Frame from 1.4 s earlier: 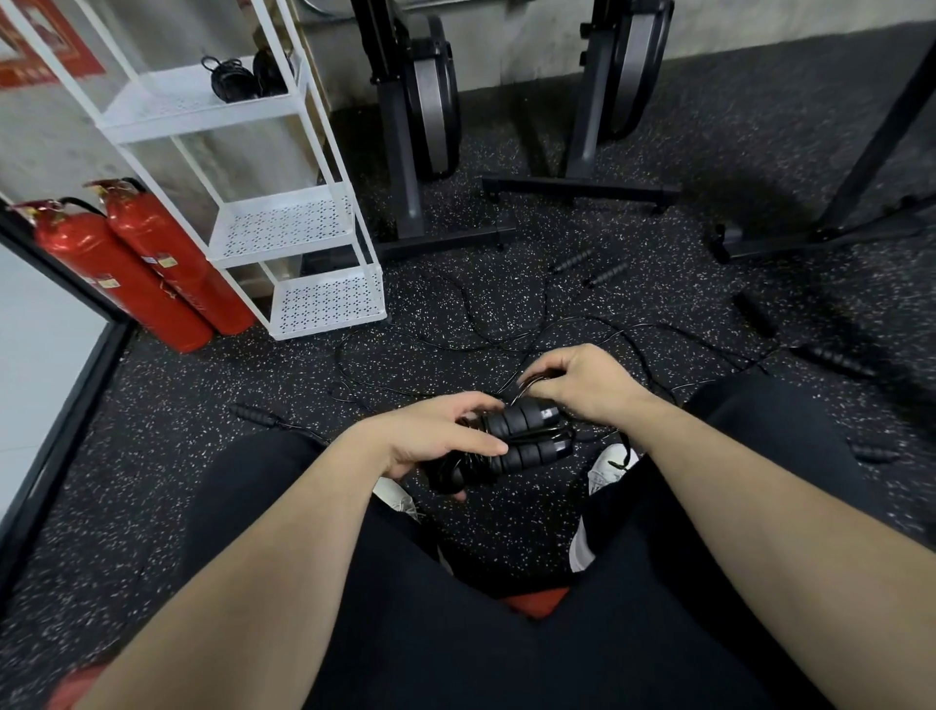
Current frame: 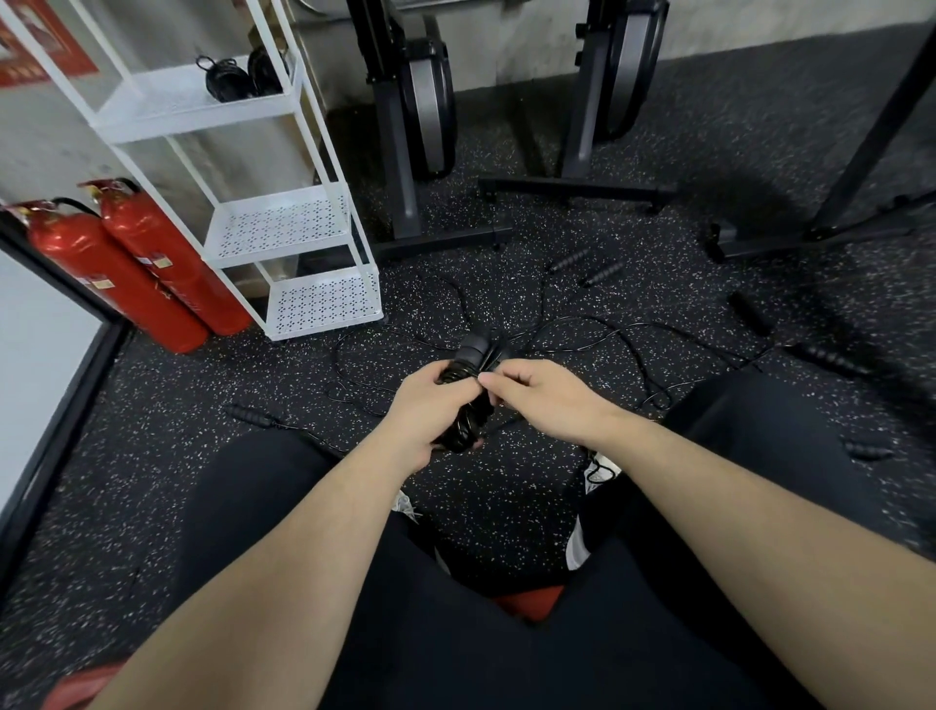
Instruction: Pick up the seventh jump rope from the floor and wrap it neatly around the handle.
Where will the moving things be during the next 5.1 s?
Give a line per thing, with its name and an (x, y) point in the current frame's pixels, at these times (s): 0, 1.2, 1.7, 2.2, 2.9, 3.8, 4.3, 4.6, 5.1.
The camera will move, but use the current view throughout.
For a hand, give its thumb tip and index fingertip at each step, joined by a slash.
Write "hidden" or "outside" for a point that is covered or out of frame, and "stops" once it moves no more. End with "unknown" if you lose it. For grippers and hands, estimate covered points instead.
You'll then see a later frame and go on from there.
black jump rope coiled around its handles: (468, 398) (451, 379) (428, 368) (446, 370) (494, 429) (494, 445) (483, 427) (482, 416) (470, 412)
left hand: (488, 388)/(482, 374) (455, 352)/(462, 357) (428, 340)/(448, 351) (443, 340)/(474, 362) (498, 408)/(511, 393) (498, 456)/(484, 437) (498, 431)/(487, 411) (503, 393)/(505, 377) (478, 381)/(481, 376)
right hand: (481, 374)/(494, 405) (490, 368)/(508, 404) (491, 373)/(497, 406) (503, 374)/(508, 400) (554, 394)/(540, 405) (507, 395)/(516, 402) (503, 392)/(519, 416) (499, 375)/(512, 400) (489, 375)/(492, 405)

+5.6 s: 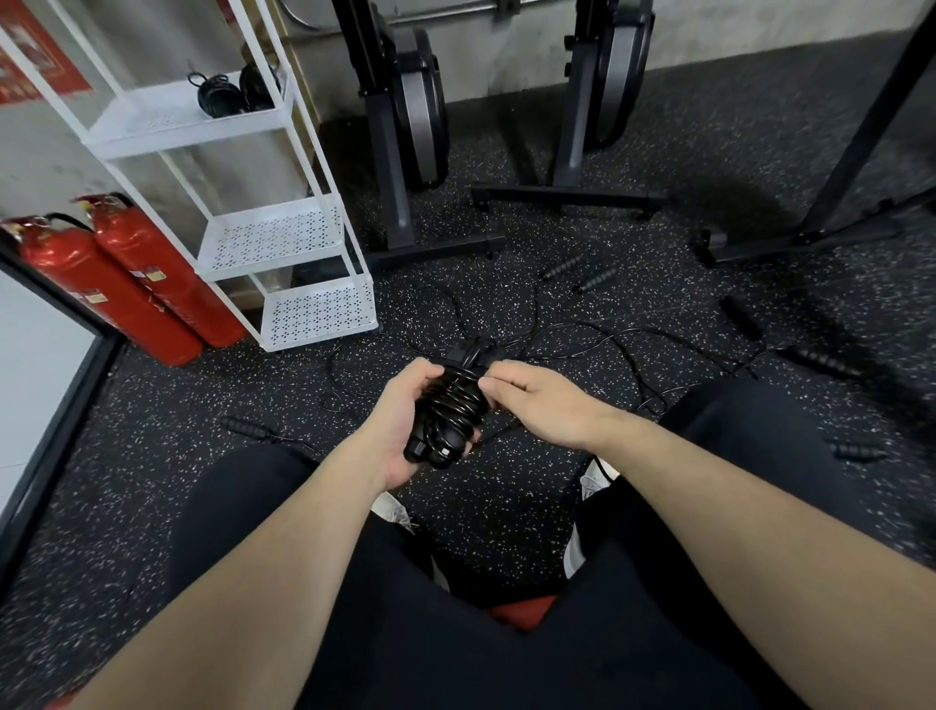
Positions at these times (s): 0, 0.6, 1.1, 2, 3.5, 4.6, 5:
black jump rope coiled around its handles: (450, 410) (425, 385) (444, 398) (485, 478) (471, 440) (472, 428) (465, 401)
left hand: (450, 371)/(476, 394) (426, 349)/(447, 363) (441, 360)/(475, 383) (525, 473)/(513, 411) (499, 415)/(463, 415) (477, 361)/(490, 391) (466, 346)/(457, 343)
right hand: (482, 380)/(494, 410) (497, 368)/(491, 396) (502, 390)/(514, 415) (502, 434)/(523, 419) (490, 411)/(498, 425) (485, 383)/(493, 397) (483, 377)/(485, 374)

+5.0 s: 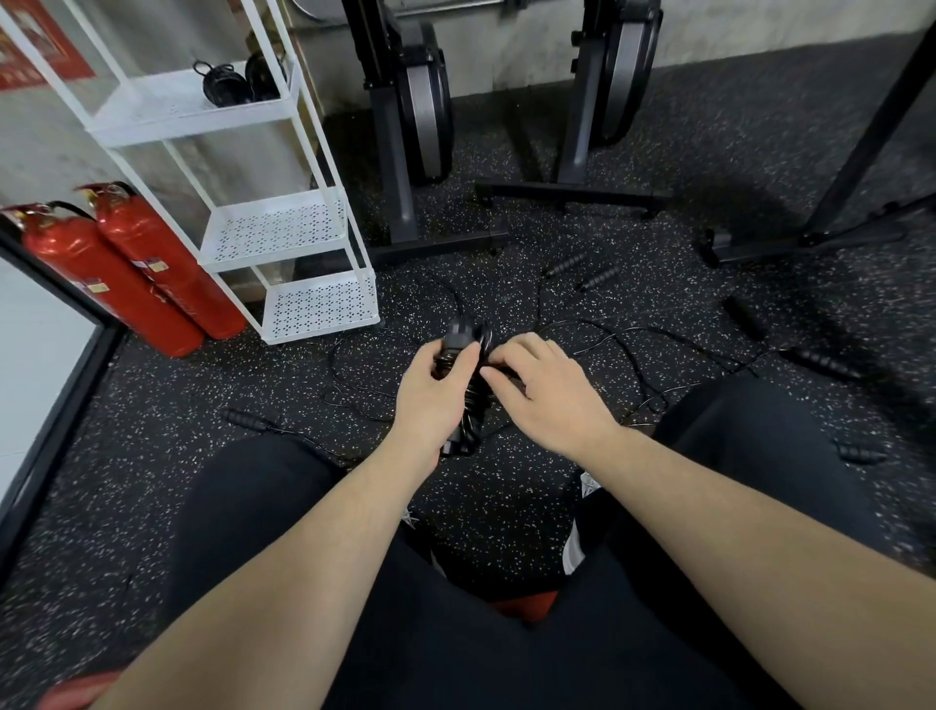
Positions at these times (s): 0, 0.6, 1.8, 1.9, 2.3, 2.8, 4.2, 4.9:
black jump rope coiled around its handles: (469, 395) (463, 352) (496, 371) (483, 359) (477, 397) (469, 410) (475, 421) (475, 429)
left hand: (471, 340)/(462, 338) (486, 349)/(458, 321) (518, 377)/(498, 333) (504, 363)/(482, 332) (470, 358)/(466, 344) (469, 372)/(467, 361) (479, 386)/(482, 366) (490, 388)/(499, 373)
right hand: (488, 372)/(490, 368) (517, 345)/(522, 403) (526, 369)/(518, 371) (522, 360)/(510, 363) (506, 348)/(504, 340) (497, 367)/(491, 356) (505, 369)/(492, 361) (510, 373)/(502, 356)

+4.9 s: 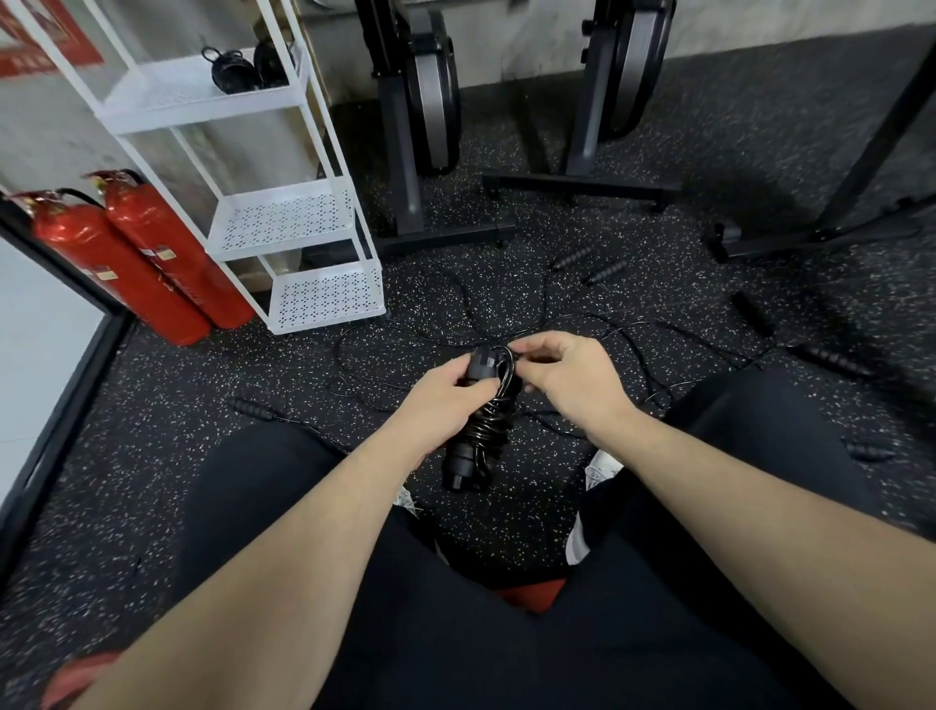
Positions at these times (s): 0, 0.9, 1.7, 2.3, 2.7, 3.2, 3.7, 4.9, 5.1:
black jump rope coiled around its handles: (483, 419) (479, 432) (477, 456) (477, 456) (478, 466) (463, 458) (454, 440) (339, 215) (306, 185)
left hand: (498, 378)/(507, 363) (505, 406)/(494, 381) (491, 436)/(504, 390) (496, 428)/(504, 389) (511, 428)/(523, 399) (514, 423)/(515, 408) (517, 424)/(488, 399) (407, 238)/(375, 206) (368, 226)/(340, 196)
right hand: (518, 363)/(510, 346) (508, 391)/(504, 382) (515, 419)/(508, 416) (518, 415)/(509, 414) (517, 422)/(511, 413) (510, 394)/(505, 387) (508, 387)/(507, 371) (378, 158)/(371, 159) (338, 129)/(335, 129)

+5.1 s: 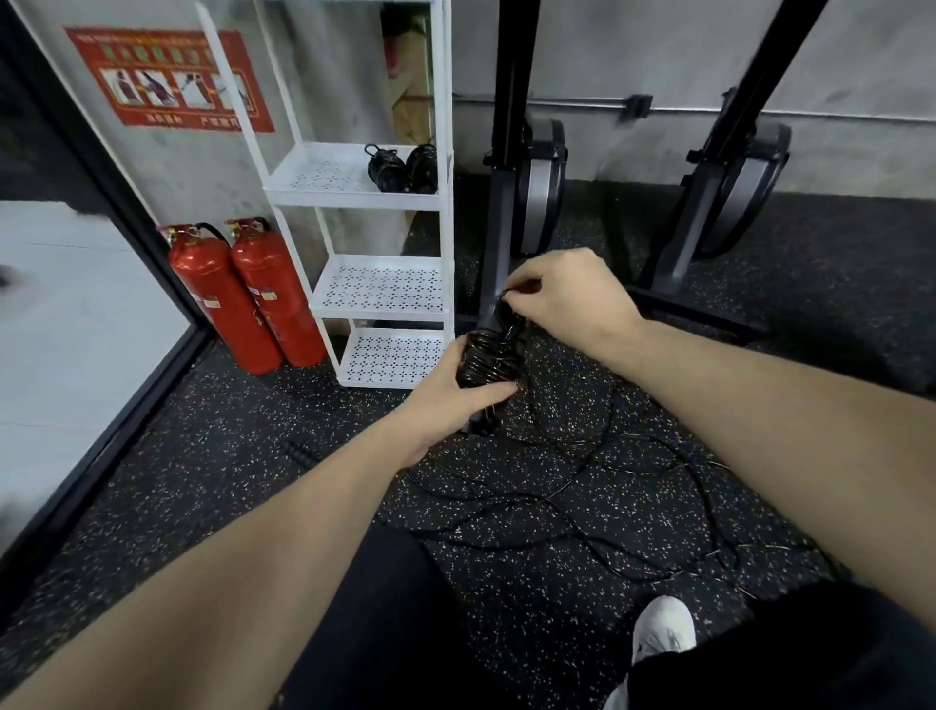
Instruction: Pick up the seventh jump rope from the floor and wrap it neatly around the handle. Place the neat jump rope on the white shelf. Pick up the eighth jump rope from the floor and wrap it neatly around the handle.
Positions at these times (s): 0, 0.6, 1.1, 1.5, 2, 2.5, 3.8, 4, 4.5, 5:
black jump rope coiled around its handles: (490, 363) (371, 230) (341, 152) (347, 147) (351, 168) (349, 159) (357, 175) stops
left hand: (515, 382)/(488, 339) (384, 222)/(366, 233) (350, 145)/(315, 143) (356, 141)/(325, 130) (365, 159)/(346, 170) (368, 181)/(359, 167) (620, 439)/(619, 415) (613, 452)/(608, 433) (547, 503)/(541, 496) (532, 524)/(529, 517)
right hand: (511, 290)/(504, 284) (409, 226)/(396, 210) (389, 200)/(383, 177) (381, 206)/(379, 186) (389, 192)/(378, 178) (385, 207)/(372, 192) (644, 447)/(627, 433) (640, 458)/(630, 449) (606, 508)/(599, 493) (584, 531)/(585, 527)

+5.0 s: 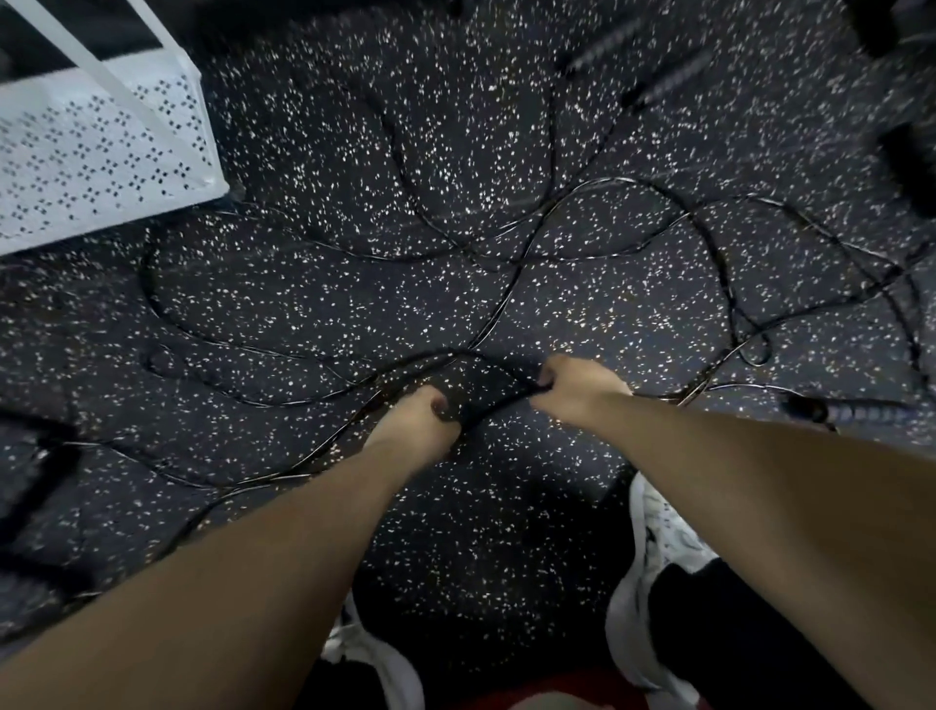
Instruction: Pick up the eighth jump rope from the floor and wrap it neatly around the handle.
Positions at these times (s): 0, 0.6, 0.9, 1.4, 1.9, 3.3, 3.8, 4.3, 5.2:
black jump rope with ribbed foam handles: (892, 271) (891, 269) (909, 239) (884, 277) (718, 237) (520, 487) (511, 366) (479, 351) (577, 304)
left hand: (451, 420)/(445, 400) (472, 399)/(474, 395) (555, 402)/(538, 381) (845, 461)/(797, 455) unknown
right hand: (542, 396)/(541, 381) (543, 352)/(544, 353) (547, 309)/(542, 313) (620, 168)/(567, 219) unknown

